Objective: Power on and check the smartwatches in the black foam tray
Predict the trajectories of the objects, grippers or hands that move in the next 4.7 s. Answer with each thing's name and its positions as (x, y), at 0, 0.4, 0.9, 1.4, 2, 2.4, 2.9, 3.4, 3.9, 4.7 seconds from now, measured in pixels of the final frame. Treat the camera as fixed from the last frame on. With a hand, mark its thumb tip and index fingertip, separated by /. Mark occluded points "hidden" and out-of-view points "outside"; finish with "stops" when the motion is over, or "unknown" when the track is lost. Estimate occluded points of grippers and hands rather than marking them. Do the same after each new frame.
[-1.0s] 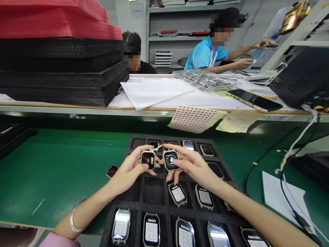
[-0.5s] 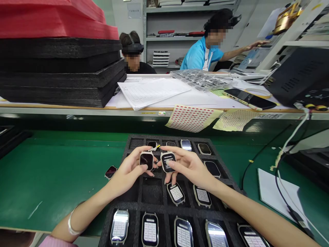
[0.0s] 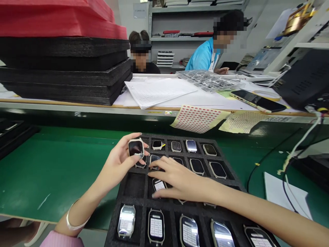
silver smartwatch: (136, 148) (135, 157) (145, 159) (148, 163) (148, 164) (149, 164) (148, 164) (148, 165) (147, 160) (150, 159)
silver smartwatch: (141, 162) (150, 157) (161, 152) (168, 158) (168, 158) (167, 160) (169, 161) (169, 161) (168, 160) (172, 158)
left hand: (141, 152)/(141, 135) (144, 159)/(146, 145) (153, 163)/(153, 141) (154, 167)/(156, 147) (154, 167)/(157, 148) (155, 167)/(159, 151) (153, 167)/(157, 149) (154, 167)/(158, 151) (155, 164)/(154, 144) (150, 160)/(156, 147)
right hand: (153, 192)/(147, 174) (137, 160)/(136, 161) (164, 151)/(156, 140) (174, 157)/(161, 145) (173, 157)/(161, 146) (171, 159)/(159, 147) (173, 159)/(160, 148) (172, 159)/(160, 147) (172, 158)/(160, 146) (173, 156)/(164, 144)

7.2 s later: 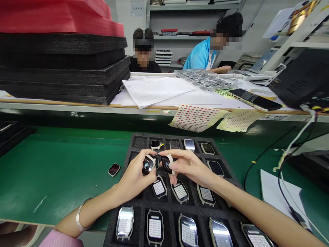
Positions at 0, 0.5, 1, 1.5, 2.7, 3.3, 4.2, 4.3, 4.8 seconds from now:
silver smartwatch: (149, 165) (148, 164) (148, 164) (147, 158) (146, 163) (150, 166) stops
left hand: (153, 169)/(156, 156) (153, 168)/(156, 157) (153, 167)/(155, 156) (153, 162)/(153, 147) (153, 166)/(153, 158) (155, 169)/(156, 162) (156, 170)/(156, 163) stops
right hand: (170, 165)/(159, 153) (170, 165)/(159, 151) (172, 164)/(160, 150) (173, 158)/(161, 150) (170, 165)/(160, 155) (170, 165)/(160, 154) (168, 165)/(158, 155) stops

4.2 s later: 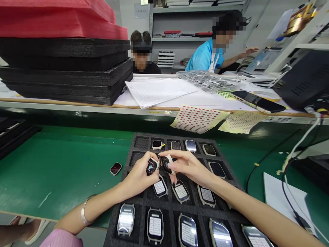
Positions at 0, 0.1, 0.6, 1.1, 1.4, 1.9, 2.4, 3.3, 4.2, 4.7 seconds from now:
silver smartwatch: (152, 167) (152, 165) (152, 166) (152, 165) (151, 165) (150, 158) (153, 159) (141, 174) (129, 183) (144, 175)
silver smartwatch: (167, 163) (167, 164) (167, 166) (167, 165) (168, 165) (169, 157) (174, 158) (162, 158) (139, 159) (139, 159)
left hand: (157, 169)/(157, 162) (158, 169)/(158, 161) (158, 170)/(159, 163) (157, 170)/(159, 162) (156, 168)/(157, 160) (152, 157)/(156, 146) (152, 161)/(160, 149) (144, 173)/(148, 163) (135, 195)/(138, 170) (153, 181)/(154, 161)
right hand: (169, 164)/(159, 154) (168, 165)/(158, 154) (168, 166)/(158, 157) (169, 165)/(158, 155) (169, 165)/(159, 154) (172, 155)/(163, 146) (175, 154)/(166, 144) (161, 171)/(156, 148) (149, 163)/(150, 159) (154, 162)/(158, 162)

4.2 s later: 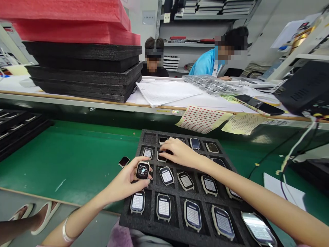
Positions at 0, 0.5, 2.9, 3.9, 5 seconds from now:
silver smartwatch: (143, 170) (156, 164) (159, 171) (128, 132) (165, 156)
silver smartwatch: (162, 156) (165, 151) (301, 170) (189, 142) (180, 152)
left hand: (149, 180)/(150, 160) (164, 169)/(165, 153) (171, 171)/(166, 162) (133, 135)/(133, 127) (170, 160)/(173, 151)
right hand: (158, 156)/(159, 153) (163, 155)/(167, 156) (306, 163)/(292, 161) (188, 141)/(182, 135) (182, 154)/(173, 143)

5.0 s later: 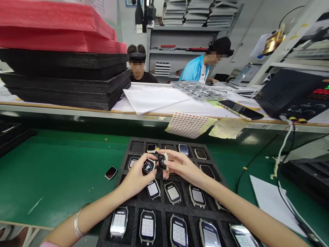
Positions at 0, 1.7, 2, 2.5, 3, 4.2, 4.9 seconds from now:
silver smartwatch: (149, 166) (148, 165) (148, 167) (150, 165) (150, 168) (147, 173) (146, 172)
silver smartwatch: (163, 161) (165, 163) (170, 165) (169, 162) (169, 164) (165, 171) (165, 170)
left hand: (154, 169)/(157, 160) (158, 171)/(157, 159) (155, 170)/(156, 160) (151, 168)/(153, 152) (150, 169)/(154, 157) (153, 176)/(156, 165) (152, 177)/(155, 166)
right hand: (165, 163)/(157, 151) (167, 160)/(159, 151) (170, 163)/(160, 151) (170, 164)/(163, 151) (170, 165)/(162, 149) (166, 175)/(156, 162) (166, 174)/(156, 161)

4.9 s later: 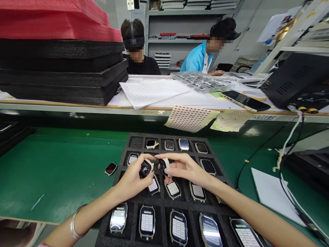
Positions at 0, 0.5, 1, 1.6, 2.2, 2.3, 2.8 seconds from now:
silver smartwatch: (145, 168) (145, 167) (145, 168) (146, 162) (148, 164) (147, 164) (138, 162)
left hand: (151, 173)/(154, 162) (151, 170)/(154, 158) (150, 170)/(153, 158) (152, 165)/(151, 150) (148, 165)/(152, 154) (148, 166)/(152, 154) (140, 165)/(142, 151)
right hand: (165, 170)/(155, 157) (166, 170)/(156, 156) (166, 171)/(156, 156) (166, 166)/(157, 154) (168, 162)/(160, 149) (168, 162)/(159, 149) (163, 174)/(155, 148)

